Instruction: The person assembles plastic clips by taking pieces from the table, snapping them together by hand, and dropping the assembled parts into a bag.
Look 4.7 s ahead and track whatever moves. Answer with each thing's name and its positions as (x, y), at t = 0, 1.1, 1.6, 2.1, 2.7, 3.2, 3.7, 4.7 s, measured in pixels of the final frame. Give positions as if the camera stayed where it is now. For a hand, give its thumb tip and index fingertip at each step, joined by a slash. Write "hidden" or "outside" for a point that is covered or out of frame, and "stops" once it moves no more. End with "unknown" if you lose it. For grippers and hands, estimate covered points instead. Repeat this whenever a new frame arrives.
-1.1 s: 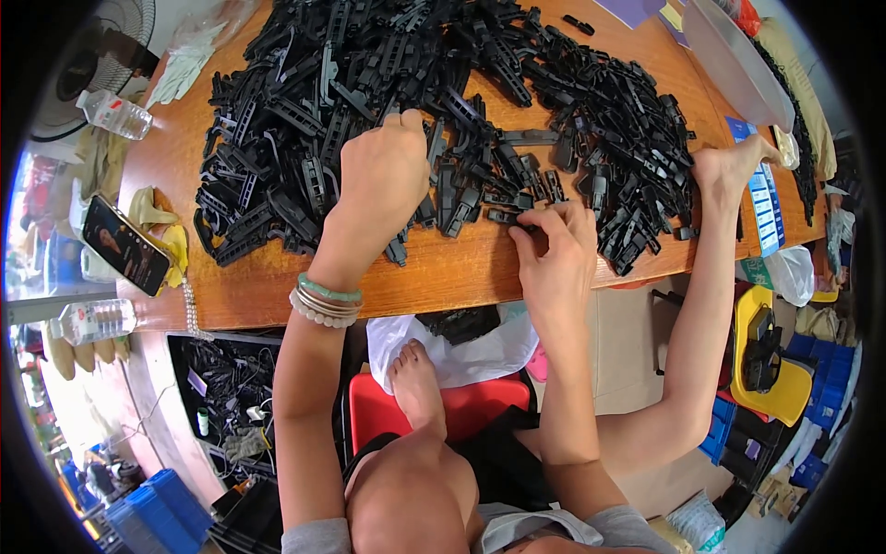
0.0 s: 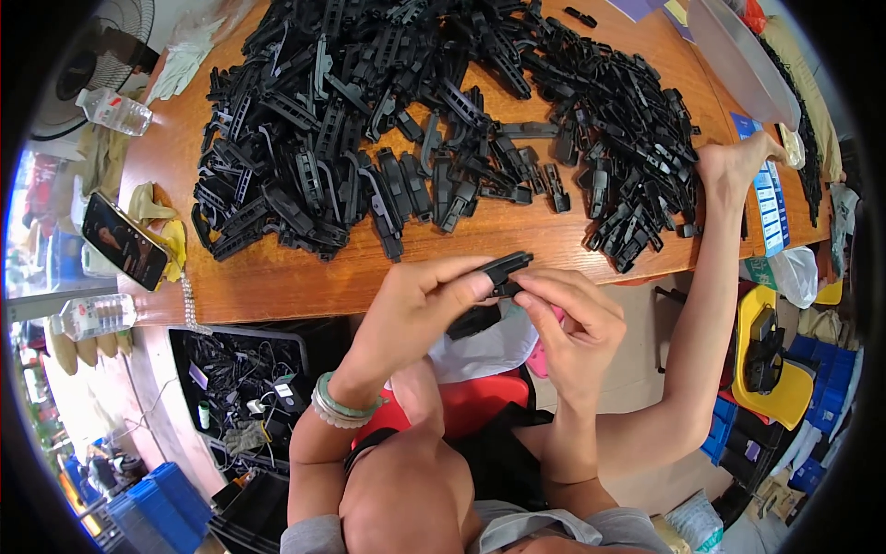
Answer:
long black plastic clip lever: (498, 269) (502, 293) (502, 298) hidden hidden hidden hidden hidden
small black plastic clip base: (509, 288) (511, 307) (516, 307) hidden hidden hidden hidden hidden
long black plastic clip lever: (383, 219) (383, 219) (383, 219) (383, 219) (383, 244) (457, 271) (487, 275) (506, 302)
small black plastic clip base: (458, 205) (458, 205) (458, 205) (458, 205) (475, 219) (463, 309) (496, 293) (516, 312)
long black plastic clip lever: (442, 190) (442, 190) (442, 190) (442, 190) (449, 208) (453, 217) stops
left hand: (483, 284)/(492, 262) (505, 323)/(502, 279) (501, 320)/(503, 282) (414, 278)/(417, 242) (373, 225)/(379, 204) (446, 263)/(453, 257) (487, 314)/(484, 261) (497, 330)/(500, 283)
right hand: (520, 294)/(521, 275) (512, 305)/(522, 267) (510, 309)/(520, 277) (489, 300)/(493, 282) (476, 231)/(492, 218) (486, 301)/(482, 274) (504, 298)/(510, 275) (510, 315)/(519, 279)

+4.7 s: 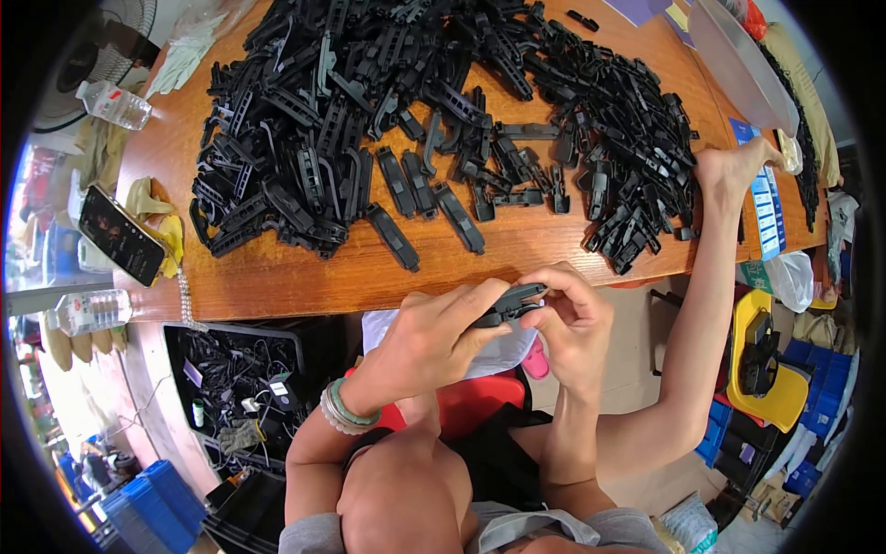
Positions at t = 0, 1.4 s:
left hand: (498, 329)/(503, 282) (427, 252)/(425, 236)
right hand: (511, 315)/(521, 279) (507, 190)/(524, 175)

